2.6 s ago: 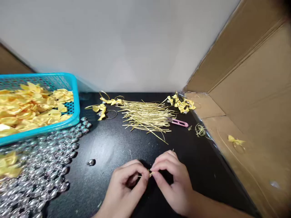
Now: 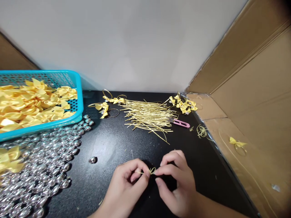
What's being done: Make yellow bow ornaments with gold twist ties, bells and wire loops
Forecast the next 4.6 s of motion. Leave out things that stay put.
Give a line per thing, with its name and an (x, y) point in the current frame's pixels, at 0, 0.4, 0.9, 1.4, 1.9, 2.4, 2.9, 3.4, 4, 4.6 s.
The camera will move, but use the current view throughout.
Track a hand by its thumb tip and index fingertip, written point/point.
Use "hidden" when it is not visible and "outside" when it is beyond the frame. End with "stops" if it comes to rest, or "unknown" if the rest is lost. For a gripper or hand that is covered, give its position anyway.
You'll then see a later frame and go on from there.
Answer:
right hand: (163, 175)/(159, 178) (158, 172)/(152, 172) (159, 171)/(152, 171) (156, 171)/(155, 175) (157, 167)/(153, 173) (156, 167)/(151, 172) (160, 171)/(160, 176) (158, 172)/(152, 173) (158, 173)/(155, 170) (157, 172)/(155, 178)

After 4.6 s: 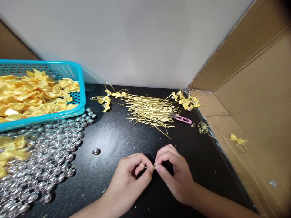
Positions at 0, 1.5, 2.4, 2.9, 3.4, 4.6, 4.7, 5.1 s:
right hand: (158, 164)/(157, 170) (152, 175)/(151, 167) (157, 164)/(156, 170) (157, 164)/(156, 168) (156, 168)/(156, 170) (155, 167)/(154, 168) (154, 168)/(154, 169) (158, 168)/(156, 174)

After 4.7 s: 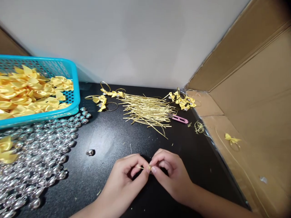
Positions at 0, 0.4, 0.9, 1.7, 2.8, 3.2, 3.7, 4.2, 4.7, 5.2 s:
right hand: (151, 169)/(150, 170) (154, 168)/(153, 174) (155, 169)/(153, 168) (155, 166)/(152, 170) (155, 171)/(151, 171) (154, 169)/(151, 171) (154, 169)/(152, 171) (159, 168)/(156, 169) (153, 169)/(156, 172) (152, 170)/(155, 172)

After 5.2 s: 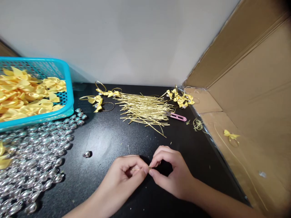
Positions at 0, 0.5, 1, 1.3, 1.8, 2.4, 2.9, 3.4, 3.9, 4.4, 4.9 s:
gold twist tie: (149, 168) (149, 169) (146, 169) (145, 168) (146, 168) (144, 169) stops
right hand: (151, 170)/(153, 171) (151, 170)/(154, 173) (152, 168)/(157, 173) (155, 166)/(159, 169) (149, 168)/(149, 170) (151, 169)/(153, 173) (153, 169)/(157, 173) (155, 170)/(159, 175) (155, 173)/(154, 158) (152, 167)/(151, 170) (159, 166)/(158, 172)

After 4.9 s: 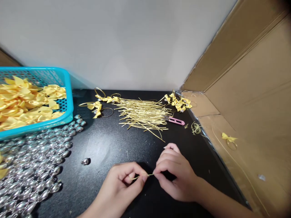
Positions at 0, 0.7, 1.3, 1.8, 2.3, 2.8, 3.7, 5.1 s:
gold twist tie: (142, 177) (143, 167) (142, 167) (142, 168) (143, 168) (143, 168) (143, 168) (131, 165)
pink thread snips: (175, 121) (175, 121) (180, 141) (164, 161) (161, 162) (161, 162) (162, 160) (146, 112)
left hand: (145, 177)/(145, 187) (146, 169)/(143, 179) (144, 167)/(142, 178) (145, 167)/(142, 179) (145, 168)/(142, 180) (144, 169)/(142, 181) (148, 168)/(143, 180) (156, 201)/(155, 197)
right hand: (158, 172)/(157, 178) (174, 124)/(175, 117) (185, 143)/(179, 137) (166, 162)/(168, 169) (164, 164)/(164, 168) (165, 166)/(164, 168) (166, 163)/(164, 167) (147, 112)/(148, 112)

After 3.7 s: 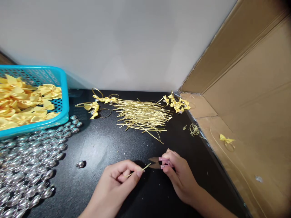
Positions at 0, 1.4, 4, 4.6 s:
gold twist tie: (140, 171) (128, 167) (129, 148) (129, 148)
pink thread snips: (161, 163) (144, 113) (150, 117) (150, 117)
yellow bow with wire loop: (227, 141) (227, 141) (283, 197) hidden
left hand: (146, 171)/(141, 184) (153, 205)/(153, 201) (148, 203)/(149, 184) unknown
right hand: (165, 166)/(162, 170) (145, 113)/(146, 113) (281, 172)/(262, 167) unknown

